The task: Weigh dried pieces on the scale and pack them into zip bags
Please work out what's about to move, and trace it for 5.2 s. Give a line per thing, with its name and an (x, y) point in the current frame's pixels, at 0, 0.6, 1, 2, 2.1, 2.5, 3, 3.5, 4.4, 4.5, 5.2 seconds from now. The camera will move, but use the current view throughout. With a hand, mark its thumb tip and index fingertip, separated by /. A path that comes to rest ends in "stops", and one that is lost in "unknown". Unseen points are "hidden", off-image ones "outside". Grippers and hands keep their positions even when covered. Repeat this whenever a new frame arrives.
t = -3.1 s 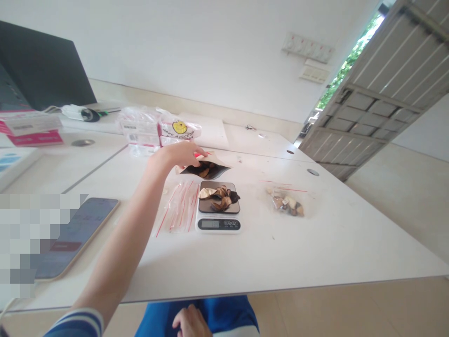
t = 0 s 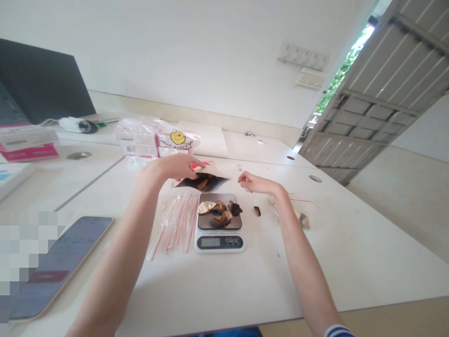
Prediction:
brown paper pouch: hidden (201, 177) (206, 178) (217, 186) (218, 187) (211, 181) (200, 156) stops
clear zip bag with red seal: hidden hidden hidden hidden hidden hidden hidden hidden (184, 199) (199, 185) (216, 196)
right hand: (241, 188)/(240, 187) (231, 186)/(226, 187) (245, 180)/(238, 182) (216, 196)/(210, 191) (219, 194)/(210, 189) (221, 185)/(210, 185) (236, 164)/(225, 158) (247, 164)/(238, 164) (211, 184)/(217, 193) (203, 182)/(210, 193) (212, 180)/(221, 198)

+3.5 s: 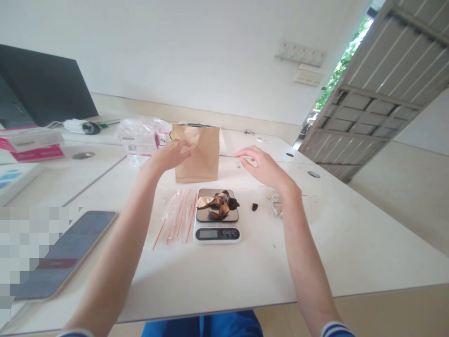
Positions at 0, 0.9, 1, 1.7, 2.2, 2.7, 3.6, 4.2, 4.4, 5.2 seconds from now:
clear zip bag with red seal: hidden (182, 193) (196, 179) (212, 189) (216, 202) (212, 204) (208, 211) (206, 210) (206, 210) (190, 200)
large dark dried piece: (233, 204) (233, 204) (233, 204) (233, 204) (233, 204) (233, 204) (230, 201) (236, 188) (223, 175) hidden
left hand: (191, 152)/(190, 147) (185, 196)/(187, 192) (198, 181)/(194, 175) (211, 180)/(211, 180) (213, 184)/(212, 166) (201, 184)/(203, 175) (190, 195)/(191, 186) (185, 195)/(189, 189) (187, 194)/(189, 188) (163, 184)/(172, 178)
right hand: (241, 160)/(233, 159) (207, 179)/(213, 188) (199, 176)/(206, 187) (208, 174)/(217, 192) (205, 174)/(214, 190) (204, 183)/(214, 195) (234, 212)/(232, 205) (239, 195)/(231, 191) (228, 183)/(221, 170) (206, 221)/(201, 200)

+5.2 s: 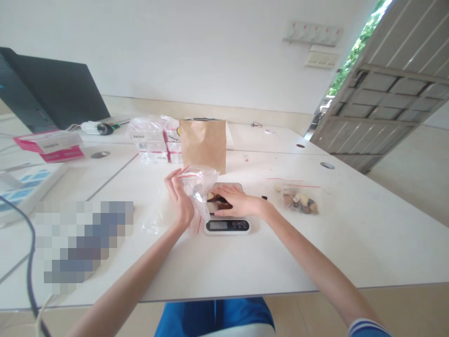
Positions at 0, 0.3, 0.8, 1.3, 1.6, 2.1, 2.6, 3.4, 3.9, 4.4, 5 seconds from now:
clear zip bag with red seal: (199, 193) (202, 194) (201, 194) (205, 197) (208, 203) (206, 203) (216, 210) (215, 207) (213, 207) (224, 214) (226, 232)
handful of tan and brown dried pieces: (220, 201) (222, 202) (229, 181) (212, 161) (219, 162) (202, 194) (209, 203) (213, 210) (212, 207) (222, 218) (226, 236)
round brown dried piece: hidden hidden hidden (233, 243) (233, 243) (233, 243) (241, 251) hidden hidden hidden hidden
left hand: (172, 178)/(180, 172) (177, 179)/(190, 171) (176, 180)/(189, 172) (182, 179)/(193, 173) (187, 181)/(197, 174) (182, 183)/(195, 174) (191, 193)/(202, 181) (190, 191)/(201, 180) (187, 187)/(200, 182) (195, 218)/(201, 190) (207, 212)/(210, 209)
right hand: (215, 214)/(210, 193) (215, 205)/(212, 198) (224, 175)/(221, 175) (213, 158)/(209, 161) (203, 159)/(201, 163) (232, 178)/(226, 187) (248, 248)/(233, 251) (234, 191)/(229, 187) (233, 184)/(224, 175) (231, 211)/(239, 193) (241, 214)/(240, 212)

